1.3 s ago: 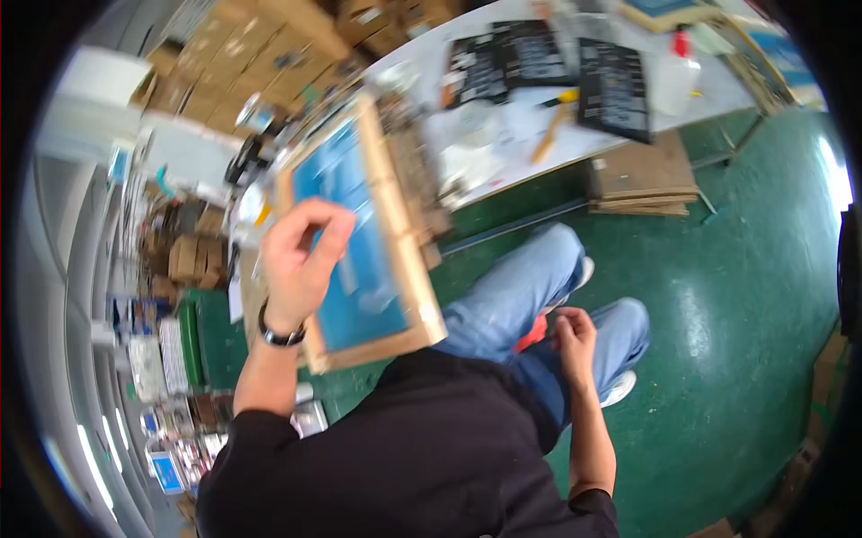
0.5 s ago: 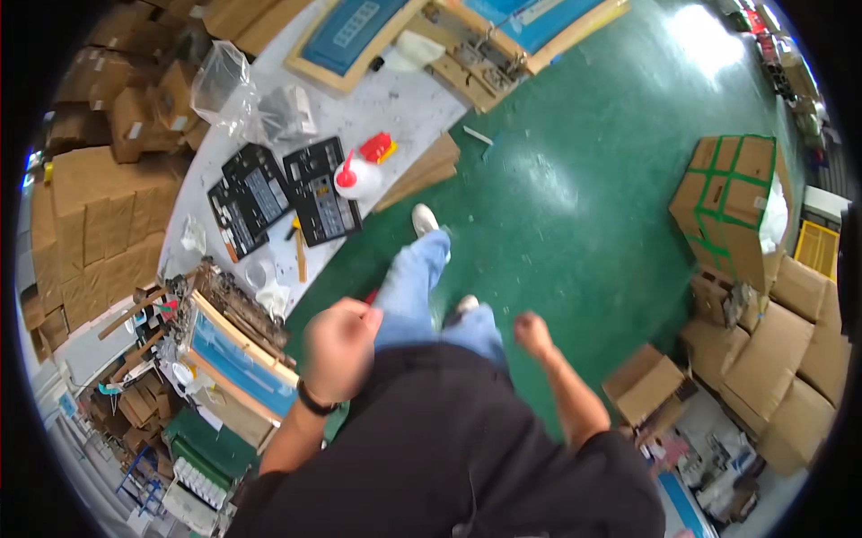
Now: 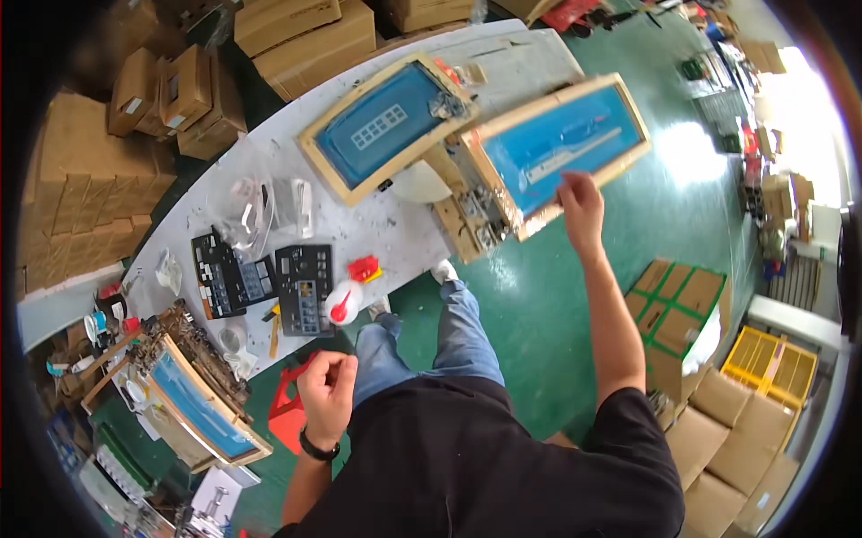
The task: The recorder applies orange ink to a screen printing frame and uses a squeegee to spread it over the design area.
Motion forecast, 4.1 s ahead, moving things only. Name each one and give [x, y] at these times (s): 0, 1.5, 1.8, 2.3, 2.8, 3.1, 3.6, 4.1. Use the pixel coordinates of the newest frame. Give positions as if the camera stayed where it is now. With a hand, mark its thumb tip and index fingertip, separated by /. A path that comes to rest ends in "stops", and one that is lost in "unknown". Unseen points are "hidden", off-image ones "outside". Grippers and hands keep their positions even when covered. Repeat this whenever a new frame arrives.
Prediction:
small wooden squeegee: [470, 75] [515, 72] [451, 202] [434, 327] [432, 429] [414, 429] [293, 354] [262, 342]
small orange ink cup: hidden hidden [244, 195] [244, 195] [263, 180] [224, 264] [191, 436] [190, 452]
white ink cup lid with orange inside: hidden hidden [237, 193] [237, 193] [261, 175] [220, 261] [187, 434] [181, 450]
left hand: [352, 362]/[351, 370] [446, 356]/[442, 353] [349, 399]/[346, 398] [252, 295]/[240, 283] [271, 194]/[257, 173] [253, 192]/[237, 170] [208, 429]/[182, 418] [200, 447]/[180, 442]
right hand: [562, 190]/[561, 178] [529, 85]/[513, 84] [481, 212]/[444, 213] [454, 349]/[427, 324] [438, 444]/[427, 428] [411, 453]/[411, 431] [294, 385]/[299, 363] [263, 364]/[263, 352]

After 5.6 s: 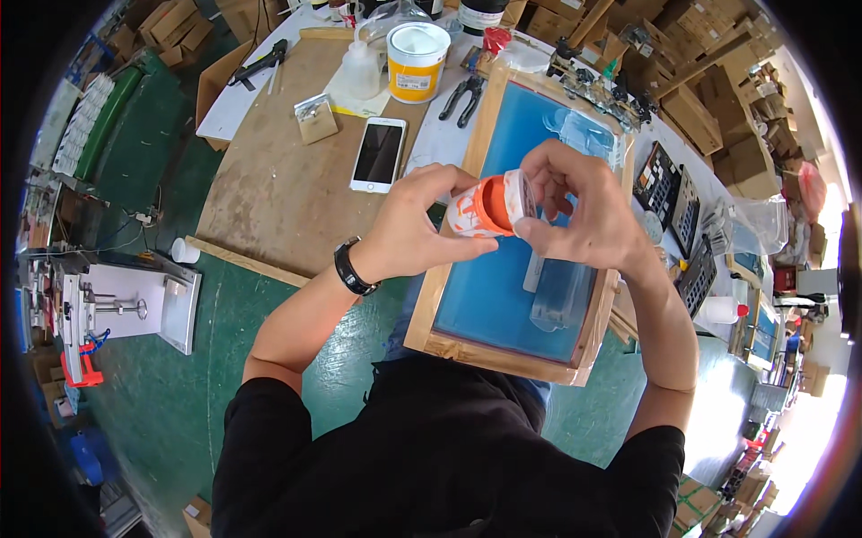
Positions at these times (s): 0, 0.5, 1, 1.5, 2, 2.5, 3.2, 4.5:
small wooden squeegee: hidden hidden [652, 267] [652, 267] [657, 266] [691, 265] [670, 152] [606, 115]
small orange ink cup: [480, 210] [473, 190] [465, 161] [503, 123] [531, 126] [540, 91] [544, 87] [547, 88]
white ink cup lid with orange inside: [517, 200] [694, 259] [707, 343] [718, 326] [718, 326] hidden hidden hidden
left hand: [486, 247]/[475, 200] [457, 231]/[457, 163] [422, 189]/[420, 124] [459, 136]/[449, 89] [499, 153]/[498, 99] [527, 114]/[529, 72] [532, 109]/[540, 70] [531, 104]/[545, 73]
right hand: [528, 233]/[529, 193] [687, 291]/[699, 242] [699, 342]/[706, 347] [702, 330]/[710, 339] [651, 285]/[666, 278] [688, 282]/[705, 269] [679, 171]/[699, 150] [616, 131]/[622, 113]

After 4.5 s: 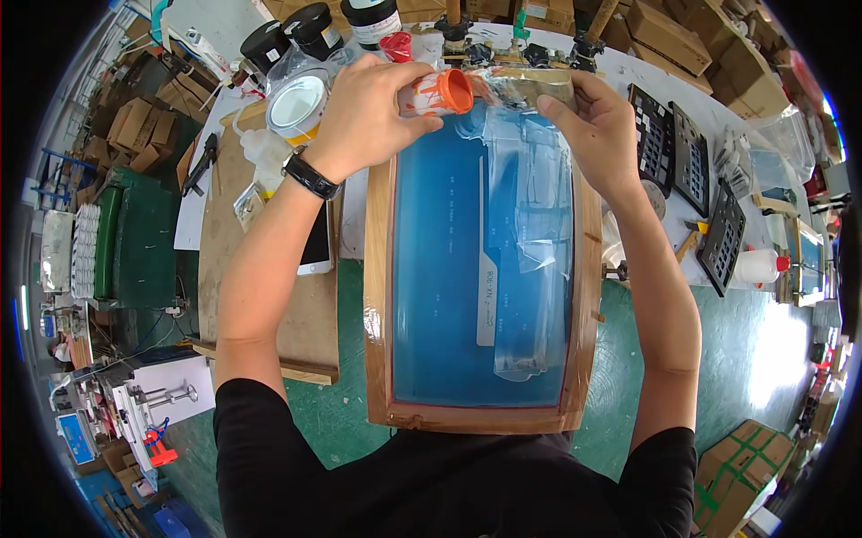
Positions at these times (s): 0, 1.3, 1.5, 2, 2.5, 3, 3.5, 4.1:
small wooden squeegee: [531, 89] [516, 83] [515, 84] [511, 84] [515, 96] [515, 109] [513, 107] [509, 100]
small orange ink cup: [438, 93] [441, 90] [441, 90] [437, 90] [431, 88] [393, 67] [234, 249] [243, 270]
left hand: [430, 119]/[430, 74] [431, 115]/[433, 71] [430, 115]/[431, 70] [430, 118]/[427, 72] [432, 115]/[417, 70] [405, 101]/[394, 70] [248, 265]/[236, 253] [222, 264]/[198, 242]
right hand: [546, 107]/[549, 78] [538, 99]/[540, 71] [534, 101]/[538, 69] [530, 102]/[533, 71] [534, 117]/[529, 85] [540, 126]/[533, 95] [529, 123]/[519, 93] [538, 120]/[533, 93]

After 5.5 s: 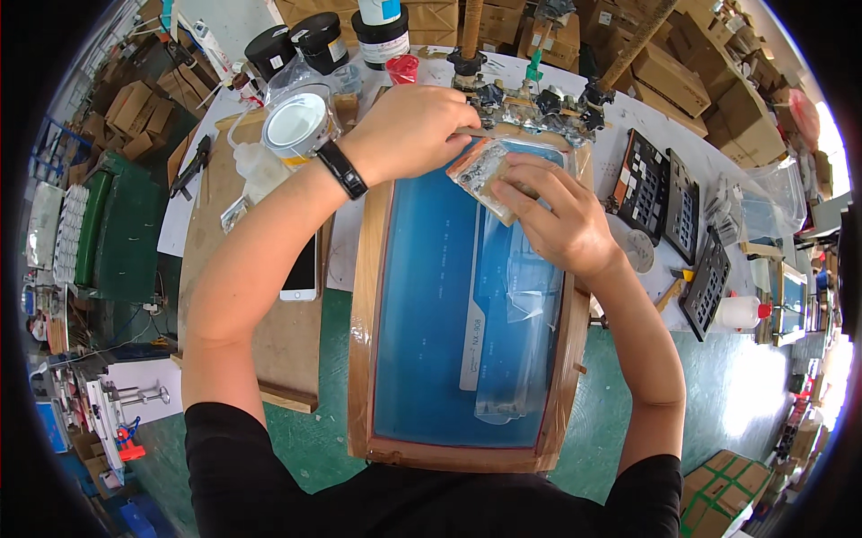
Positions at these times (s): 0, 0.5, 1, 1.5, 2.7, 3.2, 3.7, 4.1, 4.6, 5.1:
small wooden squeegee: [490, 176] [487, 179] [485, 177] [485, 178] [499, 179] [520, 149] [506, 175] [496, 177] stops
thin metal blade: [473, 132] hidden hidden hidden [409, 59] [431, 81] [455, 108] [475, 131] [476, 130] hidden
left hand: [462, 129]/[465, 128] [467, 133]/[461, 134] [466, 126]/[459, 130] [465, 131]/[460, 134] [401, 55]/[400, 53] [407, 86]/[408, 81] [440, 111]/[447, 109] [457, 121]/[469, 120] [449, 120]/[465, 122] [439, 146]/[453, 138]
right hand: [522, 201]/[503, 188] [516, 199]/[502, 185] [511, 202]/[504, 184] [510, 202]/[501, 184] [536, 199]/[516, 186] [548, 171]/[538, 142] [551, 199]/[527, 178] [521, 206]/[512, 199] [509, 218]/[500, 215] [511, 223]/[502, 221]

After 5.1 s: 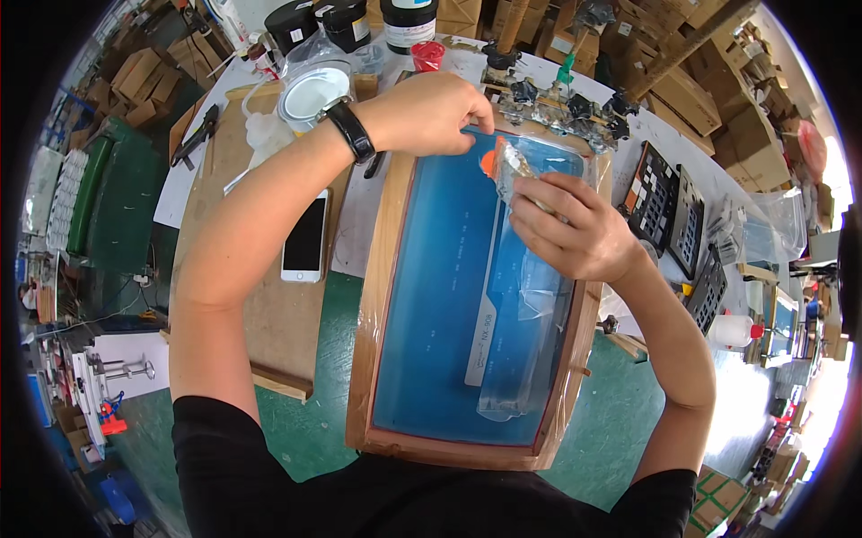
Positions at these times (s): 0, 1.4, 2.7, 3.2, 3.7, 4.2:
small wooden squeegee: [519, 176] [518, 174] [520, 175] [519, 172] [536, 160] [509, 130]
left hand: [464, 136]/[478, 130] [458, 63]/[454, 64] [413, 82]/[413, 84] [396, 104]/[390, 97] [328, 172]/[346, 180] [314, 393]/[328, 403]
right hand: [530, 221]/[523, 218] [533, 219]/[525, 213] [533, 219]/[525, 211] [535, 217]/[525, 206] [569, 173]/[551, 155] [531, 142]/[506, 116]

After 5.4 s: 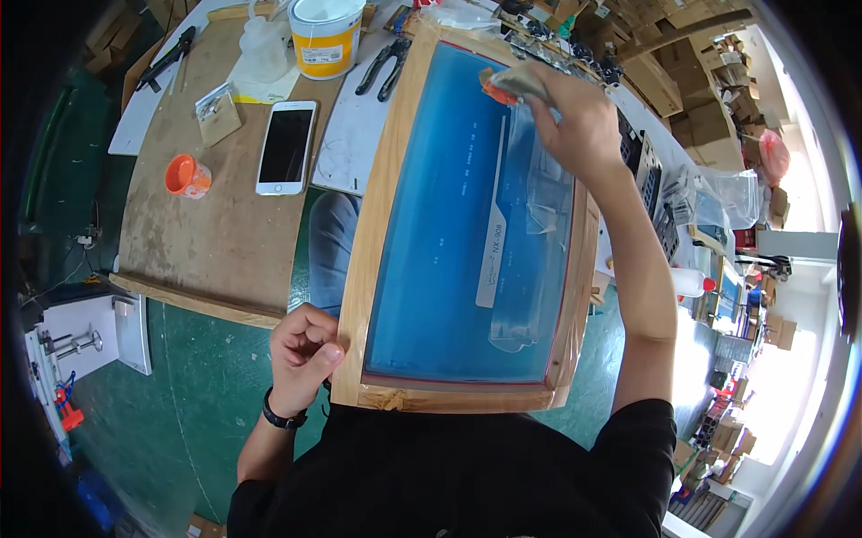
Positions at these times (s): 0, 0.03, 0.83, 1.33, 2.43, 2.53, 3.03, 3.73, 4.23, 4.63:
small wooden squeegee: [516, 85] [522, 78] [527, 65] [521, 59] [530, 83] [537, 76] [534, 83] [530, 78] [518, 76] [532, 88]
right hand: [539, 107]/[529, 76] [542, 107]/[532, 76] [543, 80]/[540, 53] [538, 75]/[530, 53] [550, 103]/[542, 75] [552, 90]/[542, 64] [547, 90]/[537, 66] [550, 98]/[542, 76] [546, 87]/[538, 66] [544, 100]/[538, 72]

